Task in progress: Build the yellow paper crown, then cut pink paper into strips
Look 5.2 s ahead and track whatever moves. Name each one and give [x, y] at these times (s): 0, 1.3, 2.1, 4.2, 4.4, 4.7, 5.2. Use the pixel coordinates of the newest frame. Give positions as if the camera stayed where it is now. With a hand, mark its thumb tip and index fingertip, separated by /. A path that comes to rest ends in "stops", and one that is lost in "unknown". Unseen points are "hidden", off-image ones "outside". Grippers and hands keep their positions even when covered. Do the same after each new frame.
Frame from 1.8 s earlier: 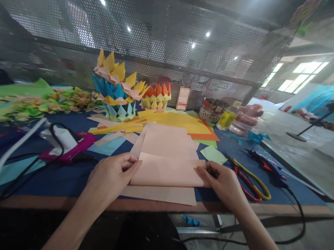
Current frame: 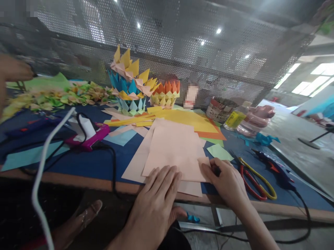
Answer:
left hand: [186, 205]/[183, 174] [183, 215]/[182, 178] [183, 213]/[185, 180] unknown
right hand: [204, 163]/[211, 172] [208, 171]/[208, 159] [210, 174]/[210, 157] [214, 200]/[208, 183] [205, 194]/[200, 179] [184, 197]/[181, 178] unknown

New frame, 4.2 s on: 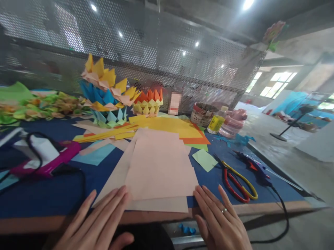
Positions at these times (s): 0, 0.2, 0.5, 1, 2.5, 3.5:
pink paper sheet: [161, 174] [160, 174] [162, 172] [163, 174] [163, 201] [155, 202]
right hand: [200, 212]/[194, 194] [190, 208]/[185, 190] [169, 215]/[165, 193] unknown

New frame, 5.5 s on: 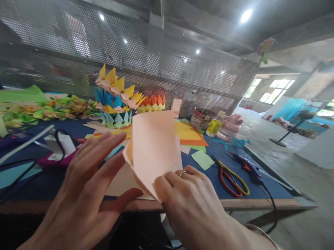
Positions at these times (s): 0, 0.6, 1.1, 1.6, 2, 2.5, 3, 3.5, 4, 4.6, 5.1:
pink paper sheet: [154, 153] [150, 174] [154, 171] [150, 166] [149, 165] [147, 167] [143, 168] [143, 167] [146, 166] [145, 169] [145, 169]
right hand: [164, 190]/[163, 197] [183, 195]/[178, 195] [181, 172]/[182, 177] [176, 161]/[182, 168] [175, 161]/[176, 164] [175, 163]/[175, 163] [174, 162]/[175, 164] [174, 163]/[176, 166] [175, 164]/[177, 166] [174, 169]/[176, 158] [176, 168]/[179, 154]

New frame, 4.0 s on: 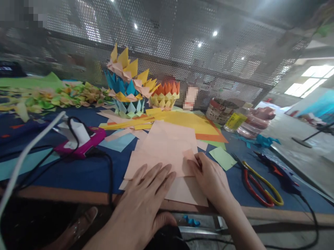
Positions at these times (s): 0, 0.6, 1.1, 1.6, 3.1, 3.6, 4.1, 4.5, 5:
pink paper sheet: [161, 161] [160, 165] [160, 164] [158, 165] [162, 166] [168, 167] [168, 158] [155, 118] [179, 155]
right hand: [192, 161]/[194, 164] [191, 167]/[193, 155] [194, 167]/[197, 151] [180, 170]/[180, 159] [204, 172]/[202, 161] [203, 178]/[198, 169] [205, 183]/[201, 171] [211, 184]/[207, 170] [200, 181]/[191, 178]

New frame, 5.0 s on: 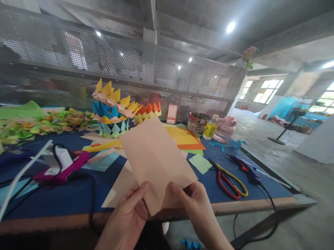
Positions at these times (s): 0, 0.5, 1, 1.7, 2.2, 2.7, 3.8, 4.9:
pink paper sheet: [156, 163] [168, 182] [162, 203] [160, 189] [156, 187] [158, 187] [159, 181] [158, 181]
left hand: [150, 180]/[155, 172] [149, 181]/[155, 176] [155, 177]/[159, 179] [117, 195]/[140, 183] [113, 188]/[132, 189] [117, 193]/[131, 194] [135, 180]/[126, 190] [146, 225]/[160, 192]
right hand: [170, 181]/[166, 182] [203, 165]/[195, 157] [191, 181]/[178, 181] [183, 201]/[175, 185] [183, 197]/[178, 186] [193, 191]/[181, 191] [183, 182]/[190, 190] [186, 183]/[189, 173]

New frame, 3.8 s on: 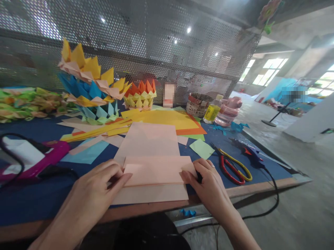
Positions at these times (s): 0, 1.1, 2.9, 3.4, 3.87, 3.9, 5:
pink paper sheet: [158, 172] [157, 171] [158, 172] [156, 172] [158, 168] [157, 169] [144, 118]
folded pink paper: [153, 132] [153, 132] [153, 132] [153, 132] [157, 135] [157, 135] [126, 104]
left hand: [130, 172]/[119, 183] [146, 218]/[160, 184] unknown
right hand: [185, 171]/[193, 179] [189, 171]/[192, 160] [218, 191]/[194, 180] [185, 175]/[178, 153] [182, 185]/[180, 161] [182, 182]/[181, 162] [160, 120]/[159, 121]

